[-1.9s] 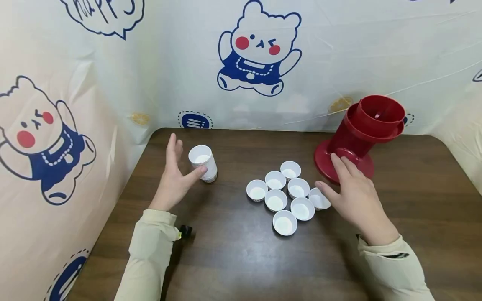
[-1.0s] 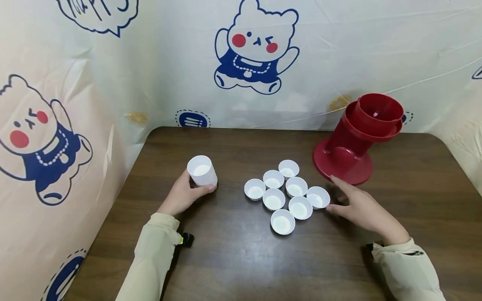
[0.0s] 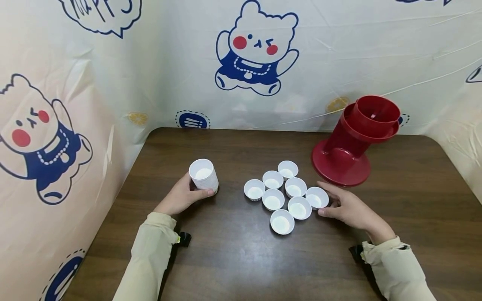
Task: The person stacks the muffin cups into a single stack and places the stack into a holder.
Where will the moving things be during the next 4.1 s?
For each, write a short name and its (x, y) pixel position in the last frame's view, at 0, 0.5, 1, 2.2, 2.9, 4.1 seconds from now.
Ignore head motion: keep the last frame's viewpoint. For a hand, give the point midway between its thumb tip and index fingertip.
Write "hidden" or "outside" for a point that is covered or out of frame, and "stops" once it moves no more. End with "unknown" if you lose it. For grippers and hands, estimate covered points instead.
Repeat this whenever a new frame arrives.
stack of white muffin cups: (204, 176) (204, 176) (207, 170) (207, 166) hidden (206, 169)
white muffin cup: (316, 198) (319, 197) (331, 189) (281, 167) (239, 151) (208, 150)
left hand: (202, 181) (201, 180) (205, 175) (204, 171) unknown
right hand: (311, 198) (312, 196) (324, 188) (273, 166) (232, 150) (201, 151)

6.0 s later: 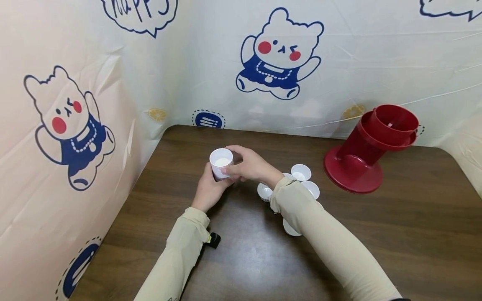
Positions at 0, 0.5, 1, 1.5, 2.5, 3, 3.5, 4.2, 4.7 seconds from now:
white muffin cup: (313, 212) (313, 212) (313, 212) (313, 212) (313, 212) (314, 212) (325, 211) stops
right hand: (215, 160) (228, 150) (252, 147) (280, 156) (311, 212) (306, 213) (317, 213) (313, 211) (314, 207)

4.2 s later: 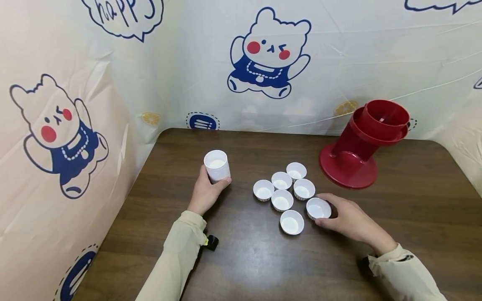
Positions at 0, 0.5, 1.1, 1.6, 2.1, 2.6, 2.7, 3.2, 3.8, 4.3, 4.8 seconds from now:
white muffin cup: (319, 209) (319, 206) (306, 194) (284, 186) (268, 180) (254, 167) (250, 163) (235, 151) (225, 151) (218, 151) (211, 153)
right hand: (309, 209) (309, 205) (297, 193) (275, 186) (259, 180) (245, 166) (243, 163) (228, 151) (218, 150) (213, 150) (205, 152)

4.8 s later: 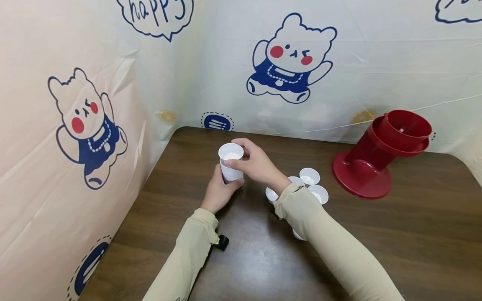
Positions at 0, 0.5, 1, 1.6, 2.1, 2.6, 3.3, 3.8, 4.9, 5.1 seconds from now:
right hand: (222, 152) (223, 158) (223, 159) (236, 155) (280, 160) (316, 182) (309, 194) (309, 195) (314, 193) (314, 190)

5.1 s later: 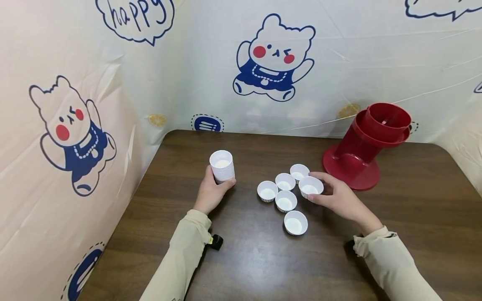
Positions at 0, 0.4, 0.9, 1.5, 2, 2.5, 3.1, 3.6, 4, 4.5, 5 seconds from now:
white muffin cup: (311, 187) (319, 167) (307, 157) (270, 147) (239, 146) (230, 151) (222, 151) (217, 154) (218, 156) stops
right hand: (303, 185) (310, 164) (300, 154) (263, 146) (232, 145) (222, 150) (214, 151) (210, 153) (211, 157) (211, 159) (217, 161)

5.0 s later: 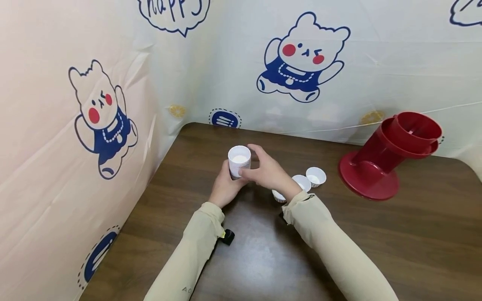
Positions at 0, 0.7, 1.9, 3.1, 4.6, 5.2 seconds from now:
white muffin cup: (311, 229) (311, 229) (316, 226) (336, 213) (317, 192) (301, 179)
right hand: (237, 157) (281, 156) (301, 227) (317, 212) (300, 191) (285, 177)

